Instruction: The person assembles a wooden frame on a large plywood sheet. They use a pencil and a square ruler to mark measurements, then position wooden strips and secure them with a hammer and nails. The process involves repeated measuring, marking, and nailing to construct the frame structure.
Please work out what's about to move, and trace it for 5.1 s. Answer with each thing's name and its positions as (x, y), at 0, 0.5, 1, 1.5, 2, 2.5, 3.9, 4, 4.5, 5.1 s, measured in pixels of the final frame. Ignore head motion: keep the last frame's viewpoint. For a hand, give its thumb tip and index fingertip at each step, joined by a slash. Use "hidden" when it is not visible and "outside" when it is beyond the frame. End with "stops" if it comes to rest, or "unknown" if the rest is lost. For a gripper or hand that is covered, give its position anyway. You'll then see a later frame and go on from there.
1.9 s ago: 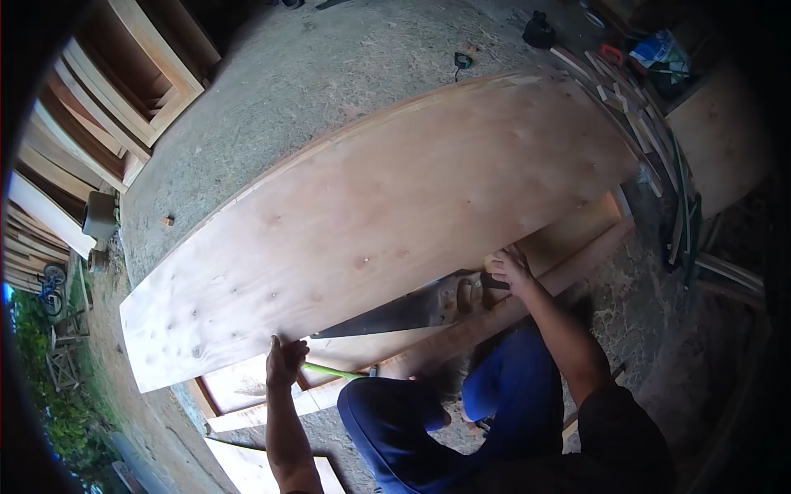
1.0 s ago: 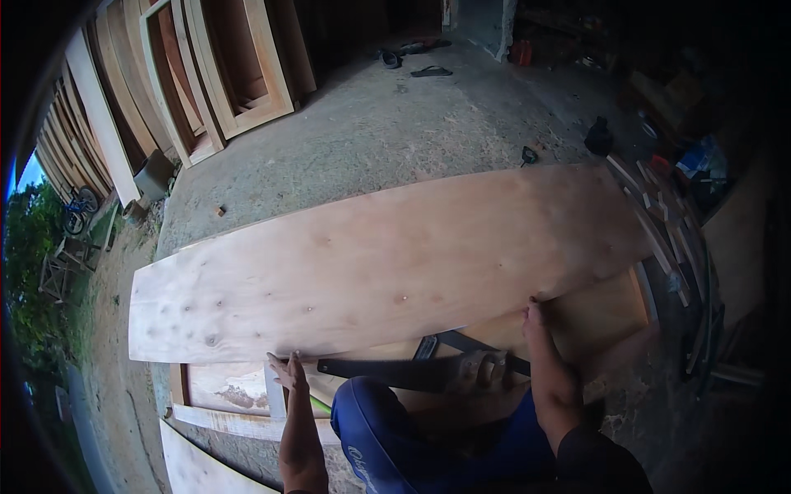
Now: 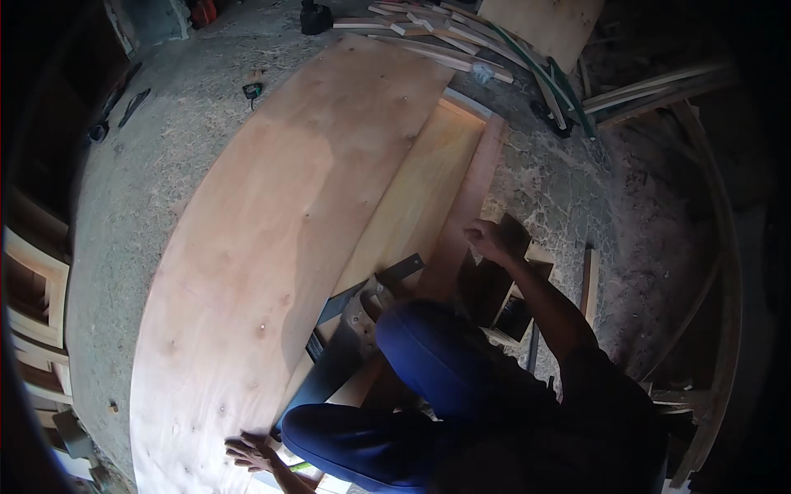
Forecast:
long plywood sheet: (266, 247) (249, 281) (252, 301) (241, 281) (226, 260) (233, 267) (233, 267) (233, 267) (233, 267) (280, 233)
green pencil: hidden hidden hidden hidden (339, 195) (392, 184) (426, 170) (429, 168) (438, 184) (437, 192)
left hand: (240, 434)/(224, 444) (250, 439)/(229, 447) (275, 436)/(242, 432) (240, 428)/(220, 422) (227, 431)/(213, 424) (297, 463)/(282, 459) (203, 375)/(189, 371) (190, 366)/(174, 363) (167, 322)/(148, 318) (162, 310)/(142, 305)
right hand: (469, 234)/(466, 231) (430, 262)/(427, 258) (359, 317)/(361, 312) (352, 292)/(343, 289) (363, 199)/(343, 180) (413, 193)/(408, 185) (433, 184)/(433, 174) (434, 183)/(436, 174) (435, 189)/(436, 180) (435, 195)/(436, 188)

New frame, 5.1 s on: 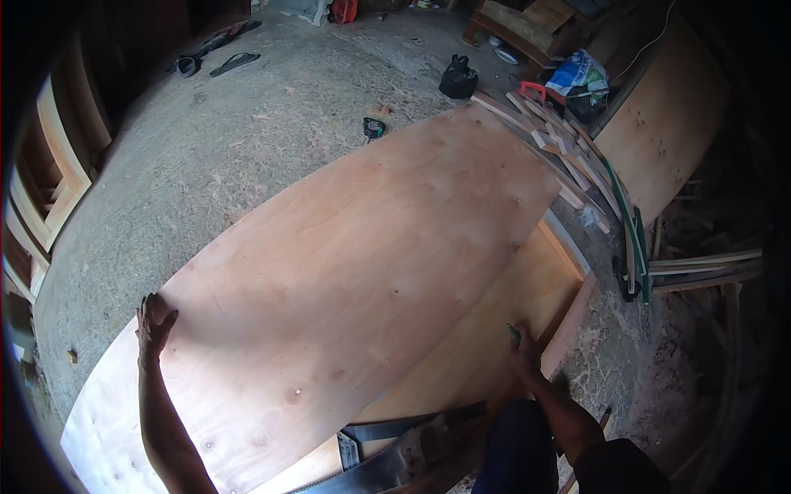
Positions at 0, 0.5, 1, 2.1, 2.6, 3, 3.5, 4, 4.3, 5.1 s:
long plywood sheet: (334, 296) (330, 307) (314, 328) (319, 322) (280, 370) (268, 378) (279, 374) (268, 375) stops
green pencil: (514, 333) (506, 318) (304, 209) (320, 203) (336, 193) stops
left hand: (171, 315)/(151, 295) (182, 329)/(158, 307) (185, 334)/(161, 315) (165, 324)/(157, 315) (162, 314)/(159, 318) (158, 313)/(157, 315) (156, 372)/(141, 364) outside outside (161, 337)/(153, 321)
right hand: (512, 337)/(515, 329) (499, 314)/(499, 305) (323, 209)/(314, 191) (331, 206)/(331, 197) (341, 196)/(338, 188) stops

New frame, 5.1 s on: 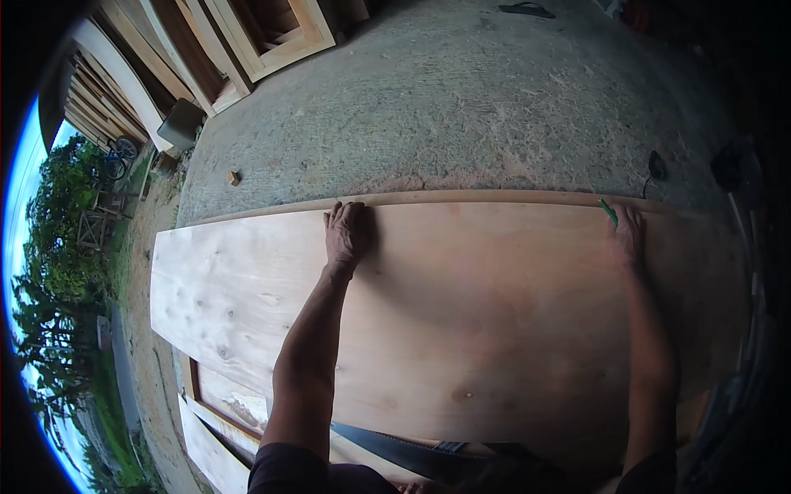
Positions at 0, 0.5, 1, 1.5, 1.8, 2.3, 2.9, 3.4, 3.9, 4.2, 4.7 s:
long plywood sheet: (445, 321) (530, 311) (561, 316) (591, 311) (604, 319) (606, 321) (610, 317) (615, 220) stops
green pencil: (609, 212) (595, 207) (582, 199) (698, 328) (714, 402) (708, 390) (700, 397) (522, 462) (294, 414) (292, 406) (321, 426)
left hand: (361, 222)/(361, 203) (353, 211)/(350, 209) (416, 233)/(409, 203) (494, 251)/(494, 208) (524, 277)/(532, 219) (527, 280)/(541, 217) (534, 288)/(542, 224) (400, 353)/(401, 316) (300, 375)/(285, 340) stops
right hand: (612, 215)/(613, 208) (601, 218)/(607, 210) (596, 217)/(599, 204) (690, 329)/(688, 329) (712, 395)/(711, 397) (706, 391)/(706, 390) (709, 393)/(702, 399) (526, 473)/(527, 458) (315, 430)/(307, 420) (309, 418)/(300, 409) (330, 445)/(324, 438)

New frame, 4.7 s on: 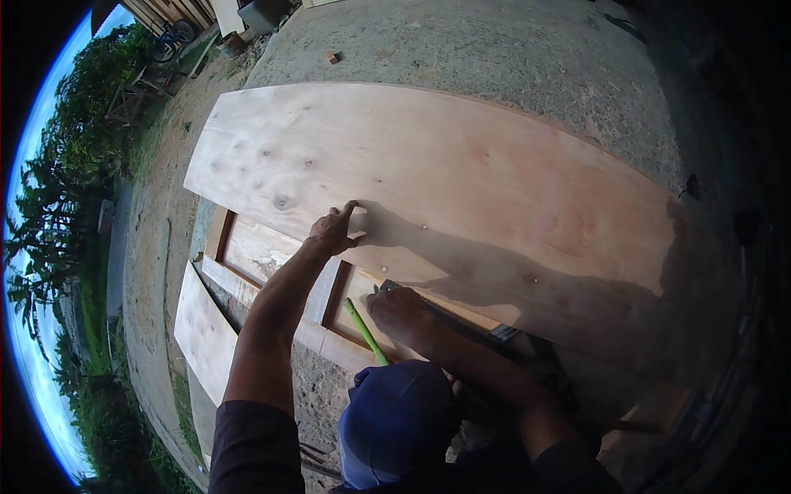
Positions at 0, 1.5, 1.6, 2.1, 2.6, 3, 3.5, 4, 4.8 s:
green pencil: (377, 291) (599, 487) outside (495, 484) outside outside outside hidden hidden
small wooden compartment box: (528, 493) (528, 493) (528, 493) (523, 480) outside outside outside outside outside
left hand: (360, 242)/(355, 205) (402, 177)/(406, 164) (440, 169)/(440, 157) (633, 271)/(646, 221) (608, 376)/(627, 362) (549, 426)/(578, 420) (540, 433)/(576, 422) (602, 421)/(614, 383) unknown
right hand: (381, 314)/(375, 305) (585, 475)/(593, 479) (553, 491)/outside (500, 475)/(491, 470) outside outside outside outside unknown

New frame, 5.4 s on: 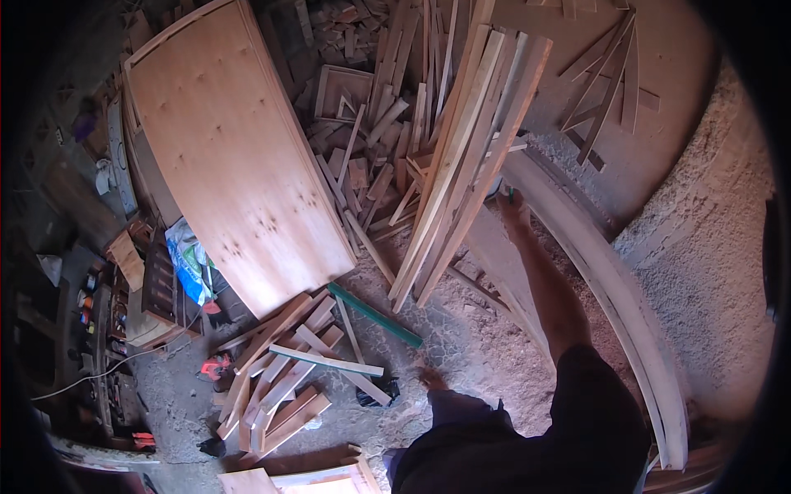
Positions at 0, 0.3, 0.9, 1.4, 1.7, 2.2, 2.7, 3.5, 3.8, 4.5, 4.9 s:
green pencil: (512, 194) (509, 159) hidden hidden hidden hidden hidden hidden hidden outside outside
long wooden strip: (491, 167) (499, 173) (427, 176) outside outside outside outside outside outside outside outside
left hand: (375, 475)/(373, 473) (381, 485)/(379, 484) (362, 448)/(354, 442) outside/(302, 487) outside outside outside outside outside outside outside
right hand: (496, 196)/(503, 194) (491, 160)/(498, 161) (403, 217)/(397, 218) outside outside/(340, 492) outside outside outside outside outside outside

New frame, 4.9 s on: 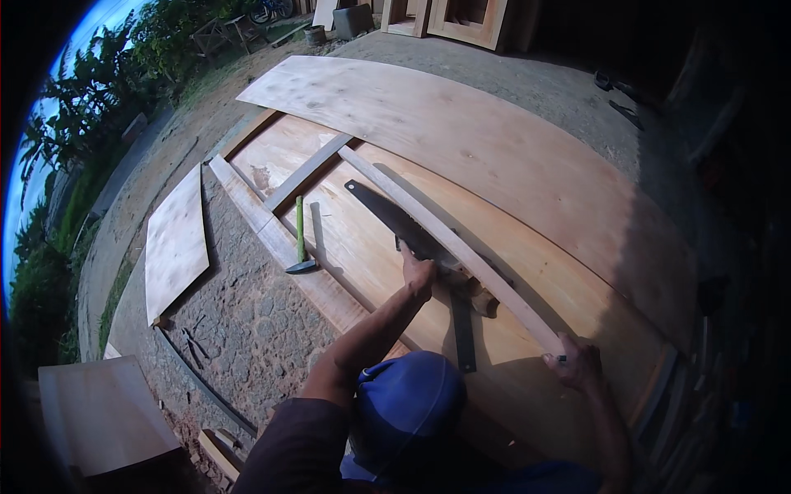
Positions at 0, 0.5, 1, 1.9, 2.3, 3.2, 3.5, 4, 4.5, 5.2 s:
green pencil: (561, 359) (532, 367) (524, 360) (557, 429) (599, 487) hidden hidden hidden hidden (612, 462)
long wooden strip: (476, 266) (441, 276) (438, 275) (575, 396) (583, 388) (504, 321) (503, 319) (498, 314) (561, 369) (581, 388)
handsaw with wooden handle: (414, 237) (442, 224) stops
left hand: (431, 264)/(407, 240) (396, 236)/(407, 242) (392, 233)/(393, 241) (597, 414)/(604, 399) (589, 414)/(610, 399) (563, 385)/(582, 368) (541, 362)/(547, 345) (534, 356)/(537, 343) (586, 423)/(610, 400) (593, 413)/(608, 398)
right hand: (547, 358)/(559, 336) (519, 368)/(529, 350) (511, 362)/(526, 346) (536, 406)/(540, 397) (605, 480)/(608, 473) (632, 417)/(638, 413) (631, 424)/(637, 422) (633, 421)/(641, 418) (631, 425)/(641, 419) (617, 443)/(619, 443)

